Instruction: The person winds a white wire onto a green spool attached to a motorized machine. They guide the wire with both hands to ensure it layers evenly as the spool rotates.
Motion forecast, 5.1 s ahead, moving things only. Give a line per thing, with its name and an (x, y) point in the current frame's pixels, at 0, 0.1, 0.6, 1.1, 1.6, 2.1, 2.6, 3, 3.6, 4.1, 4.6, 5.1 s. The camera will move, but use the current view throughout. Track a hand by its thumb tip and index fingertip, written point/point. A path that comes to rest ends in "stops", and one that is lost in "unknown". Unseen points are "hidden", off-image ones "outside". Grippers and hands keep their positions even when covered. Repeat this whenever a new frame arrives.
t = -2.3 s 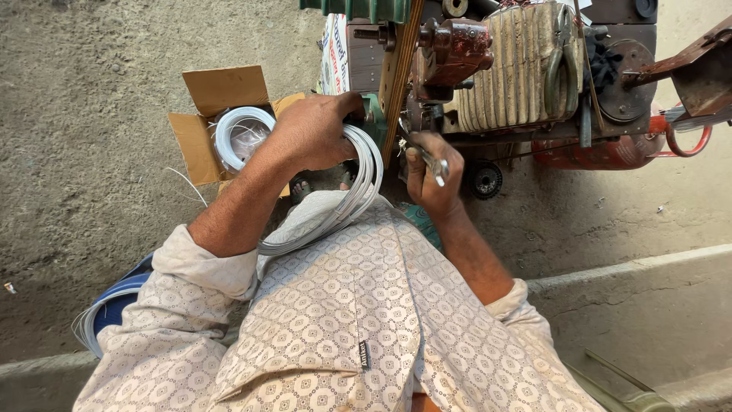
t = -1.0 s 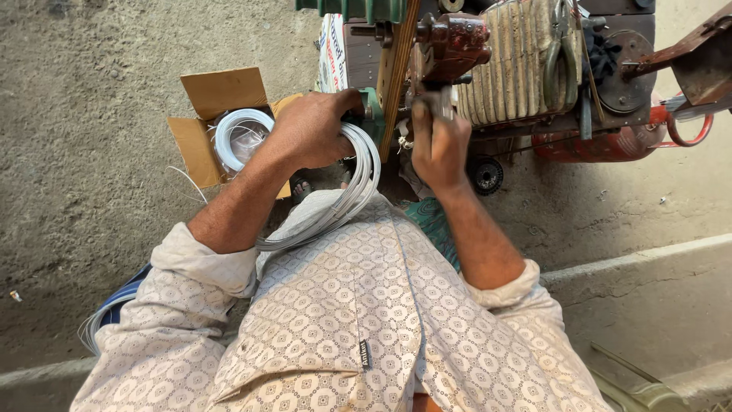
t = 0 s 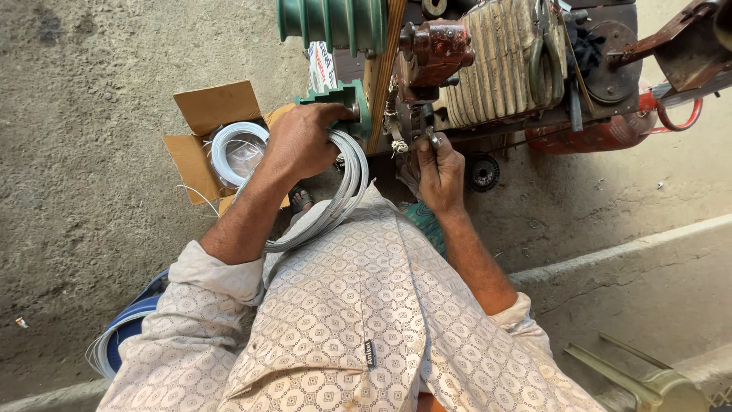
coil of white wire: (324, 191) (324, 192) (310, 193) (308, 194) (312, 192) (310, 190) (318, 181) (305, 165) (232, 205) (141, 252) (107, 235) (2, 202)
steel wrench: (432, 137) (431, 131) (424, 137) (406, 154) (413, 121) (467, 141) (424, 106) hidden hidden hidden hidden hidden
left hand: (336, 142)/(354, 114) (337, 143)/(352, 117) (337, 147)/(354, 117) (333, 149)/(355, 120) (336, 148)/(356, 118) (330, 145)/(348, 116) (331, 139)/(353, 108) (284, 144)/(289, 120) (242, 219)/(227, 206) (125, 284)/(121, 253) (89, 267)/(70, 234) outside
right hand: (423, 143)/(413, 153) (421, 138)/(411, 145) (417, 133)/(413, 129) (393, 160)/(403, 147) (399, 118)/(405, 116) (483, 135)/(470, 136) (417, 129)/(414, 106) (429, 133)/(430, 122) (321, 206)/(321, 169) (169, 248)/(157, 234) (158, 223)/(131, 212) (45, 203)/(26, 191)

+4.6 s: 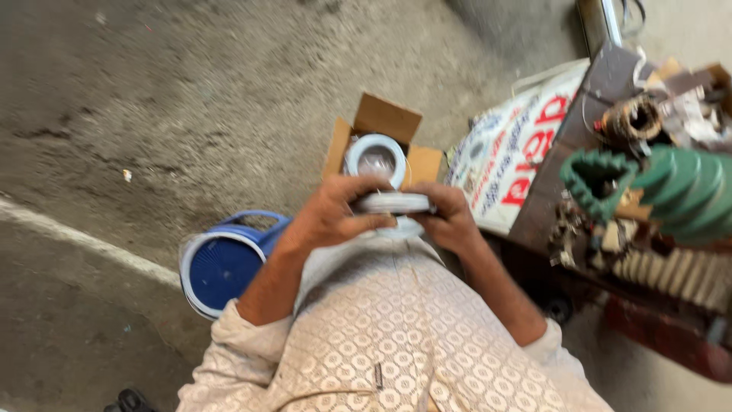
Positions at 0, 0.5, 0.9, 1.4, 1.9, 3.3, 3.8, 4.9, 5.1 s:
coil of white wire: (392, 205) (339, 137) (257, 43) outside outside outside outside outside outside
left hand: (390, 226)/(390, 195) (335, 156)/(330, 136) (234, 46)/(239, 44) outside outside outside outside outside outside
right hand: (410, 213)/(405, 196) (354, 152)/(352, 138) (266, 60)/(270, 44) outside outside outside (632, 18)/(644, 40) (718, 77)/(731, 95) (717, 108)/(727, 130)

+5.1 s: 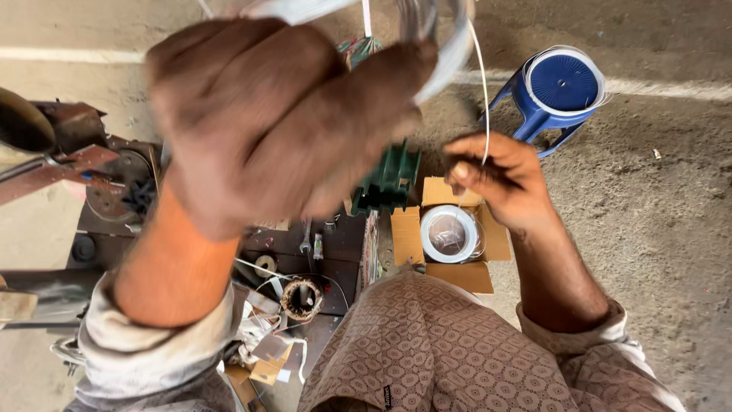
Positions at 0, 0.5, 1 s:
coil of white wire: (383, 29) (351, 54) (345, 79)
left hand: (398, 104)/(402, 59) (363, 62)/(358, 33) (360, 82)/(355, 60)
right hand: (457, 171)/(450, 152) (401, 104)/(396, 82) (358, 94)/(357, 77)

